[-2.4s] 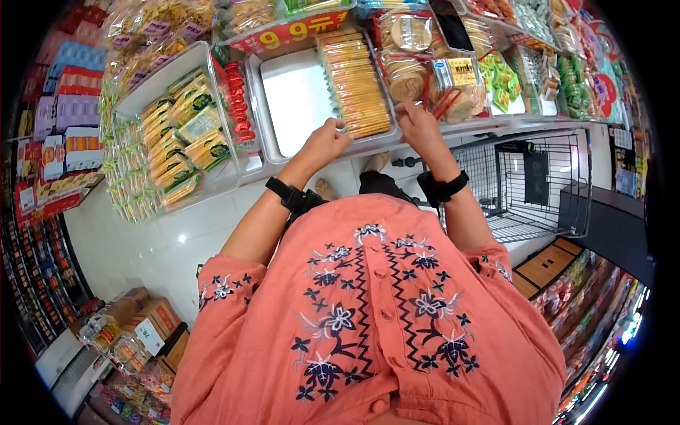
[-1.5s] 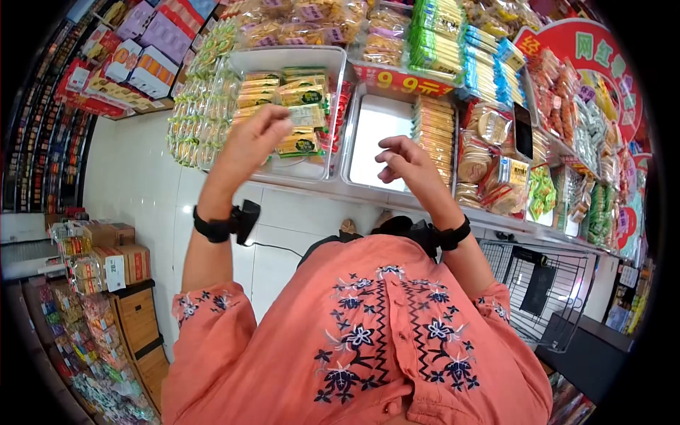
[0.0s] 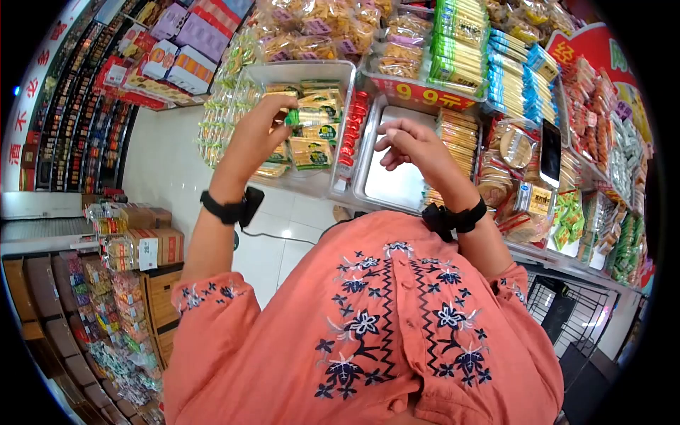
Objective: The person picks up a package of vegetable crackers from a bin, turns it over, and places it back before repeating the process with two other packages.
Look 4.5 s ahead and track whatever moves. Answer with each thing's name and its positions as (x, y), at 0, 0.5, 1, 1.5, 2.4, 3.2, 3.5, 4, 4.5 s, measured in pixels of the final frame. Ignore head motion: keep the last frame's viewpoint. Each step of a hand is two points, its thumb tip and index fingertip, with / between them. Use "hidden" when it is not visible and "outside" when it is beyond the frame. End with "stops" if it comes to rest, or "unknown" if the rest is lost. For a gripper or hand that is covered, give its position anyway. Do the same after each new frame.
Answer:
green and yellow vegetable cracker package: (308, 116) (348, 134) (413, 138) (425, 162) (427, 137) (421, 110) stops
left hand: (289, 130)/(292, 107) (316, 141)/(327, 124) (372, 129)/(376, 123) (403, 139)/(402, 135) (415, 140)/(420, 123) (413, 107)/(412, 99) (417, 113)/(412, 99) (412, 111)/(407, 99) (410, 114)/(404, 101)
right hand: (391, 129)/(379, 130) (370, 123)/(363, 129) (433, 132)/(425, 135) (441, 136)/(431, 151) (435, 146)/(432, 141) (452, 146)/(449, 139) (450, 146)/(447, 139) (450, 147)/(447, 142) (448, 150)/(445, 146)

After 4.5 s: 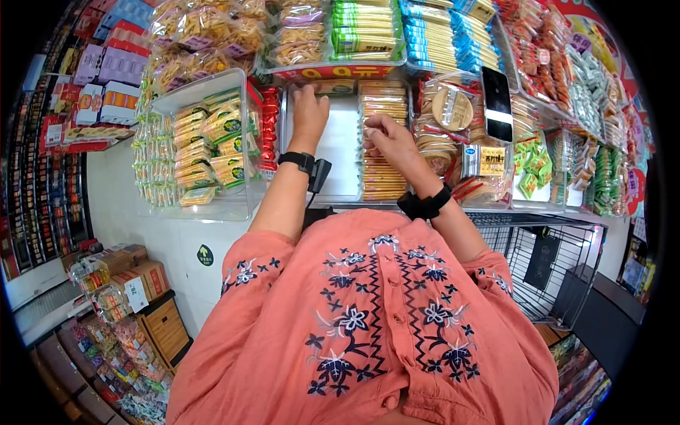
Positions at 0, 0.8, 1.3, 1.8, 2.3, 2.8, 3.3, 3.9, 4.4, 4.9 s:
green and yellow vegetable cracker package: (224, 124) (224, 124) (224, 124) (226, 127) (229, 129) (215, 140) (295, 133) (312, 120) (305, 117) (311, 112)
left hand: (325, 98)/(315, 86) (349, 114)/(338, 103) (205, 130)/(204, 124) (211, 134)/(207, 123) (217, 133)/(211, 122) (198, 145)/(206, 131) (252, 134)/(261, 123) (272, 133)/(278, 125) (260, 133)/(267, 124) (266, 132)/(272, 121)
right hand: (369, 131)/(366, 126) (350, 134)/(345, 130) (311, 143)/(305, 145) (306, 162)/(304, 164) (304, 159)/(301, 161) (290, 129)/(287, 127) (323, 115)/(317, 121) (349, 113)/(341, 111) (344, 109)/(336, 104) (355, 94)/(341, 98)

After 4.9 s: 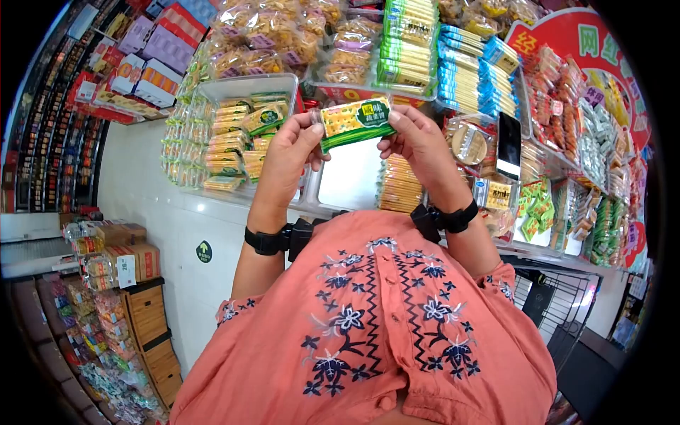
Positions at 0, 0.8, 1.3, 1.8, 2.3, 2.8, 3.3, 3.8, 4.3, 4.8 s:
green and yellow vegetable cracker package: (356, 121) (359, 121) (343, 142) (343, 147) (351, 141) (351, 142) (374, 148) (373, 142) (369, 119) (369, 116)
left hand: (318, 126)/(323, 121) (324, 128)/(327, 117) (307, 116)/(313, 111) (309, 119)/(315, 114) (318, 116)/(323, 115) (318, 117)/(325, 115) (344, 133)/(345, 126) (361, 149)/(365, 131) (359, 124)/(358, 112) (362, 123)/(355, 107)
right hand: (396, 112)/(382, 114) (402, 114)/(389, 109) (364, 169)/(355, 160) (358, 178)/(353, 172) (367, 164)/(363, 163) (366, 162)/(363, 166) (389, 164)/(388, 160) (379, 154)/(379, 141) (392, 150)/(395, 141) (393, 150)/(397, 142)

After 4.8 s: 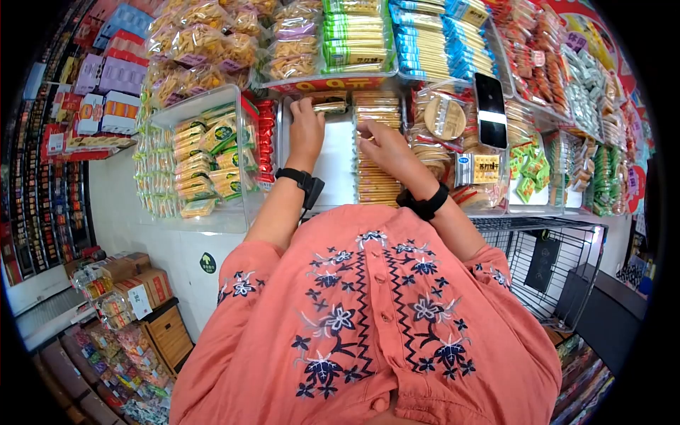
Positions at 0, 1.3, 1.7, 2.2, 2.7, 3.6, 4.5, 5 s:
green and yellow vegetable cracker package: (218, 135) (218, 135) (218, 135) (218, 135) (221, 133) (247, 156) (283, 152) (283, 143)
left hand: (322, 114)/(310, 100) (318, 107)/(298, 100) (318, 109)/(296, 97) (204, 122)/(196, 111) (207, 134)/(204, 129) (218, 155)/(229, 145) (249, 169)/(254, 158) (253, 169)/(247, 150)
right hand: (359, 142)/(361, 131) (342, 123)/(342, 110) (341, 125)/(338, 114) (323, 137)/(318, 134) (320, 150)/(316, 145) (294, 123)/(283, 132) (315, 134)/(310, 132) (319, 142)/(310, 128)

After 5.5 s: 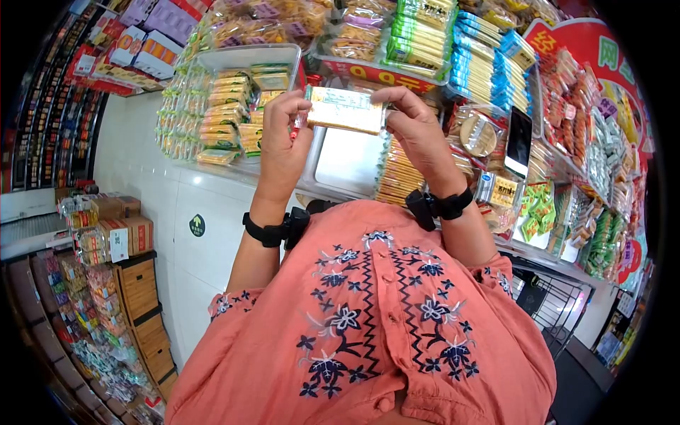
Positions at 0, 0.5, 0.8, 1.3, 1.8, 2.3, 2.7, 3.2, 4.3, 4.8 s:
green and yellow vegetable cracker package: (345, 110) (349, 105) (361, 107) (373, 105) (372, 102) (373, 101) (372, 100) (370, 101) (371, 121) (371, 121)
left hand: (304, 127)/(307, 104) (319, 114)/(313, 99) (342, 109)/(337, 97) (354, 106)/(350, 99) (357, 101)/(347, 90) (362, 99)/(344, 86) (361, 100)/(343, 85) (362, 103)/(342, 88) (358, 131)/(357, 112) (352, 125)/(356, 110)
right hand: (388, 117)/(374, 98) (383, 113)/(373, 103) (387, 123)/(380, 112) (401, 122)/(396, 111) (395, 121)/(388, 114) (384, 117)/(384, 106) (384, 119)/(381, 109) (384, 120)/(379, 112) (389, 127)/(383, 121) (392, 123)/(386, 118)

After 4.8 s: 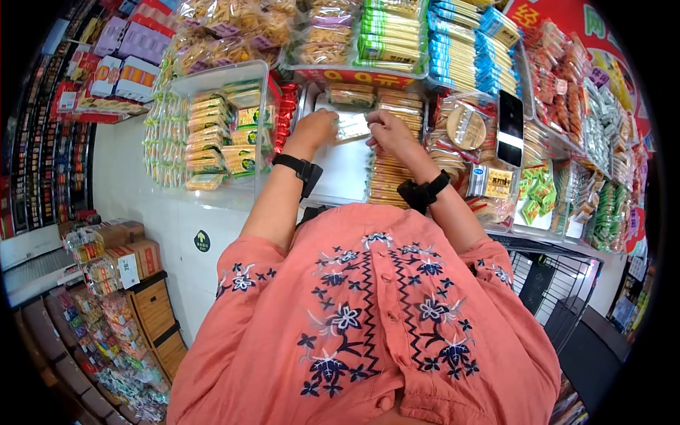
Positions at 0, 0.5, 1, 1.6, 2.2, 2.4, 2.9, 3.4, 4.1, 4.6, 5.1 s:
green and yellow vegetable cracker package: (352, 126) (353, 124) (350, 113) (351, 107) stops
green and yellow vegetable cracker package: (243, 97) (243, 97) (243, 97) (243, 97) (243, 97) (243, 97) (243, 97) (243, 97) (243, 97) (249, 99) (232, 87)
left hand: (334, 131)/(336, 114) (337, 136)/(337, 114) (336, 111)/(328, 100) (337, 105)/(318, 90) (342, 103)/(323, 87) (343, 102)/(321, 88) (343, 107)/(318, 90) (350, 114)/(339, 93) (234, 102)/(237, 88) (239, 100)/(242, 94) (217, 97)/(213, 82)
right hand: (373, 127)/(367, 121) (373, 125)/(367, 121) (369, 122)/(364, 119) (370, 119)/(363, 108) (368, 119)/(361, 112) (369, 118)/(362, 113) (367, 120)/(361, 113) (365, 124)/(360, 121) (351, 132)/(343, 127) (350, 137)/(344, 131) (348, 136)/(340, 131)

